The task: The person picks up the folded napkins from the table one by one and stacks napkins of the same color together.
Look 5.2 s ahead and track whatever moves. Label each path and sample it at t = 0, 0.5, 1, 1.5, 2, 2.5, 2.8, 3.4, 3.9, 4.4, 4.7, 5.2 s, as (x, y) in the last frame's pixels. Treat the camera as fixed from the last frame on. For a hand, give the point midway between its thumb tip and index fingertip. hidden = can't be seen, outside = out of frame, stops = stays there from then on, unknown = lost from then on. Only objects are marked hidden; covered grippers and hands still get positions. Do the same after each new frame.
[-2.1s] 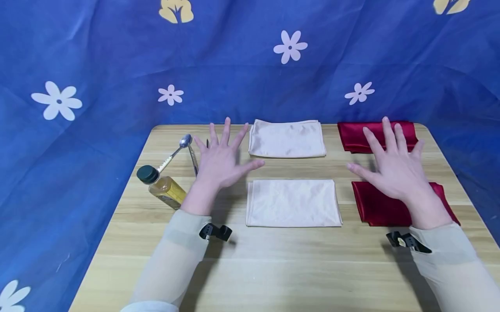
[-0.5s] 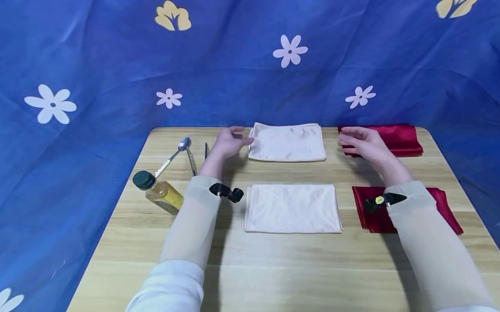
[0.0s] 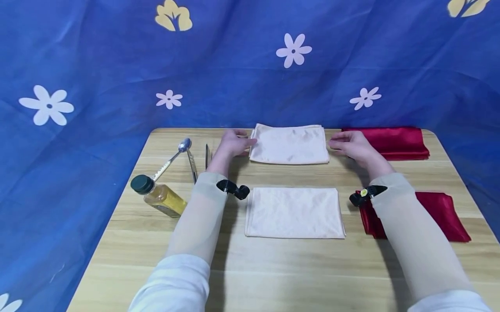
folded cream satin napkin: (289, 146) (290, 146) (290, 147) (290, 145) (290, 146) (290, 145) (291, 145) (294, 147) (295, 151) (294, 160) (295, 165) (295, 171)
left hand: (239, 136) (242, 143) (242, 144) (242, 142) (242, 142) (240, 139) (238, 139) (236, 143) (235, 147) (233, 157) (233, 163) (233, 168)
right hand: (318, 140) (311, 147) (311, 148) (307, 141) (307, 143) (310, 144) (314, 144) (321, 145) (324, 150) (326, 160) (328, 166) (329, 174)

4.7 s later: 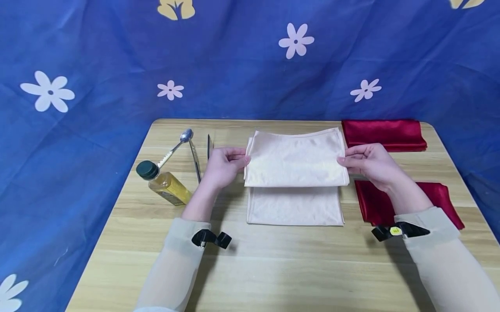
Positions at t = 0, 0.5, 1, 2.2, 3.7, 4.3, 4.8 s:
folded cream satin napkin: (296, 159) (296, 165) (298, 171) (298, 181) (298, 194) stops
left hand: (236, 156) (236, 161) (238, 166) (238, 177) (240, 190) stops
right hand: (327, 160) (329, 167) (331, 174) (329, 183) (327, 194) stops

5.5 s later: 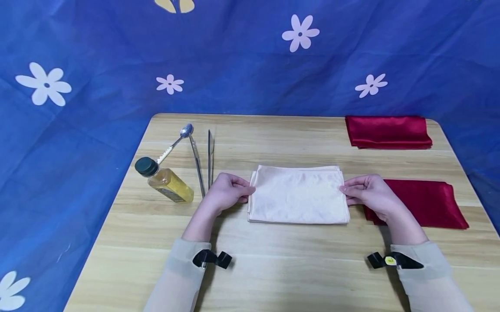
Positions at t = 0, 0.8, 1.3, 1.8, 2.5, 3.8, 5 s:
left hand: (240, 190) (240, 191) (240, 191) (240, 190) (239, 185) (252, 163) (304, 142)
right hand: (329, 190) (330, 190) (330, 189) (329, 190) (334, 189) (373, 173) (422, 144)

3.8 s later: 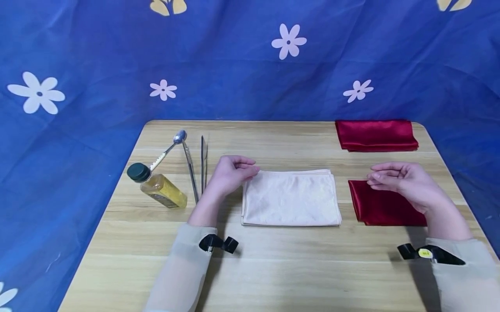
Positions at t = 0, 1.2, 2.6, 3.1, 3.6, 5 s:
left hand: (244, 166) (295, 146) (331, 135) (337, 133) (333, 140) (326, 138)
right hand: (361, 174) (407, 146) (400, 137) (398, 145) (396, 150) (392, 140)

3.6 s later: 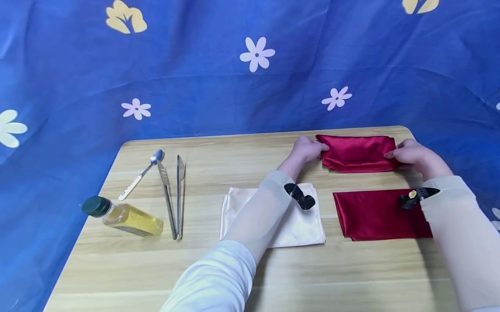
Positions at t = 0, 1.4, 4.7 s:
folded red satin napkin: (358, 153) (354, 150) (388, 195)
left hand: (313, 149) (307, 148) (325, 198)
right hand: (380, 156) (375, 146) (422, 184)

